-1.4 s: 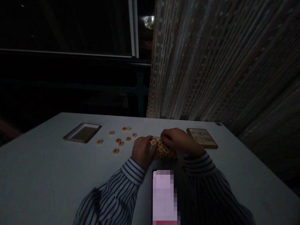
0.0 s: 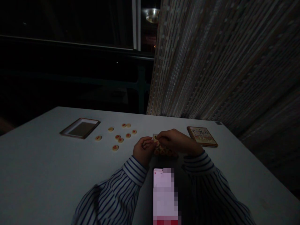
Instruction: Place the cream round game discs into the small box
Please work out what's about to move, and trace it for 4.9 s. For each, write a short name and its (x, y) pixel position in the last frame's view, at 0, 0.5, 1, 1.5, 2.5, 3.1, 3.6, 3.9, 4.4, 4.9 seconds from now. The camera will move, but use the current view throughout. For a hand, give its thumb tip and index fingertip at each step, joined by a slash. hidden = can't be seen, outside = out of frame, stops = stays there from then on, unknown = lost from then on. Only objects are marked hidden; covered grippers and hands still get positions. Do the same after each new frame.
cream round game disc: (156, 142) (156, 141) (157, 141) (162, 140) (168, 144) stops
left hand: (158, 143)/(152, 139) (154, 141)/(154, 140) (155, 141)/(154, 140) (152, 141)/(151, 140) (152, 142)/(152, 142) (152, 142)/(152, 142) (152, 143)/(152, 142) (152, 142)/(152, 142) (152, 143)/(152, 143) (154, 147)/(155, 144)
right hand: (161, 141)/(156, 142) (157, 142)/(154, 141) (157, 143)/(155, 140) (165, 143)/(163, 141) (170, 146)/(169, 146) (170, 145)/(168, 146) (171, 146)/(169, 147) (171, 147)/(169, 147) (172, 140)/(172, 141) (175, 140)/(175, 140)

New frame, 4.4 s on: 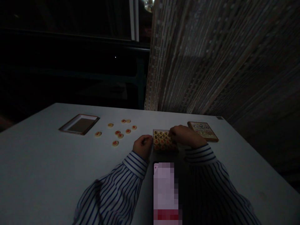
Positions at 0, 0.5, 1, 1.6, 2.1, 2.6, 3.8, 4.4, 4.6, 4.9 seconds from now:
cream round game disc: (134, 128) (134, 128) (134, 128) (134, 128) hidden hidden hidden (139, 120) (141, 120) (145, 121)
left hand: (153, 139)/(152, 138) (155, 142)/(155, 139) (155, 143)/(156, 139) (155, 142)/(155, 139) (148, 128)/(148, 126) (137, 125)/(136, 121) (137, 126)/(136, 125) (140, 121)/(141, 115) (142, 121)/(143, 115) (147, 123)/(147, 117)
right hand: (173, 136)/(172, 136) (176, 135)/(176, 135) (177, 137)/(175, 136) (175, 135)/(175, 134) (171, 127)/(168, 124) (164, 124)/(162, 123) (161, 124)/(160, 122) (163, 123)/(161, 121) (162, 124)/(160, 121) (168, 126)/(166, 124)

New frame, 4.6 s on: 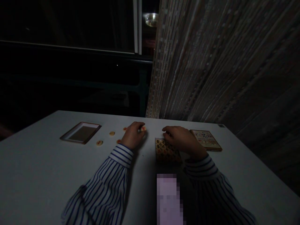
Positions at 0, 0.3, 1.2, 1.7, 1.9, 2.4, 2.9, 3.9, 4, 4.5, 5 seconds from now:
cream round game disc: (143, 129) (147, 130) (164, 141) (167, 141) (167, 141) (167, 142) (169, 141) (175, 144) (177, 145) (178, 148) (177, 149)
left hand: (144, 130)/(145, 124) (149, 132)/(149, 126) (167, 145)/(166, 140) (167, 142)/(168, 141) (166, 141)/(168, 139) (166, 140)/(167, 138) (167, 140)/(167, 139) (159, 138)/(161, 135) (159, 139)/(160, 135) (156, 142)/(157, 136) (156, 143)/(156, 138)
right hand: (165, 133)/(163, 130) (171, 136)/(168, 133) (177, 141)/(172, 137) (176, 143)/(171, 140) (175, 142)/(171, 140) (172, 143)/(167, 140) (171, 144)/(167, 140) (178, 147)/(176, 144) (179, 148)/(177, 145) (180, 151)/(177, 148) (180, 151)/(177, 150)

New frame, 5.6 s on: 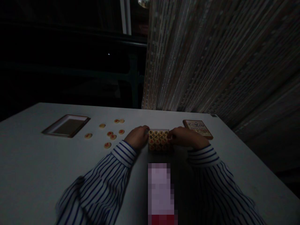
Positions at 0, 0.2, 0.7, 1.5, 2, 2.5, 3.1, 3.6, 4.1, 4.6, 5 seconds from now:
left hand: (148, 135)/(150, 130) (148, 135)/(150, 130) (148, 135)/(150, 130) (149, 135)/(150, 131) (149, 135)/(150, 131) (149, 134)/(149, 131) (148, 130)/(149, 131) (138, 129)/(139, 129) (109, 131)/(110, 128) (102, 133)/(105, 129) (102, 134)/(106, 129)
right hand: (172, 142)/(169, 139) (172, 141)/(169, 139) (173, 142)/(170, 140) (173, 142)/(170, 142) (173, 141)/(171, 142) (172, 133)/(173, 135) (170, 130)/(171, 132) (169, 128)/(169, 130) (163, 129)/(164, 132) (148, 133)/(147, 132) (119, 138)/(121, 136)

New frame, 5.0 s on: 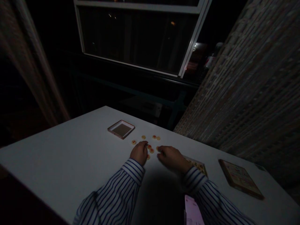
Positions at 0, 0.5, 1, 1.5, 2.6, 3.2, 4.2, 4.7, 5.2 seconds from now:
cream round game disc: (152, 151) (151, 150) (154, 151) (157, 149) (171, 159) (177, 163) (190, 159) (197, 161) (205, 164)
left hand: (146, 145)/(148, 142) (145, 145)/(148, 141) (145, 144)/(148, 141) (154, 147)/(156, 146) (172, 159)/(171, 156) (177, 163)/(176, 159) (190, 159)/(188, 155) (188, 162)/(187, 160) (185, 168)/(186, 163)
right hand: (160, 155)/(159, 153) (152, 153)/(152, 151) (154, 152)/(155, 150) (158, 150)/(159, 149) (173, 164)/(171, 158) (181, 167)/(178, 162) (194, 163)/(189, 157) (200, 165)/(196, 159) (209, 168)/(204, 163)

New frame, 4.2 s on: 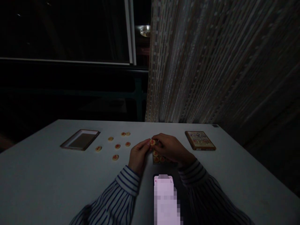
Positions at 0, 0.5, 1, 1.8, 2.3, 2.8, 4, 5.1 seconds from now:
cream round game disc: (153, 142) (160, 142) (169, 141) (172, 143) (171, 145) stops
left hand: (151, 143)/(151, 140) (152, 146)/(152, 144) (154, 152)/(155, 147) stops
right hand: (155, 145)/(151, 141) (162, 145)/(159, 140) (171, 144)/(168, 140) (173, 146)/(171, 143) (172, 147)/(170, 144) (172, 148)/(170, 146) (173, 148)/(171, 148) (175, 146)/(171, 145)

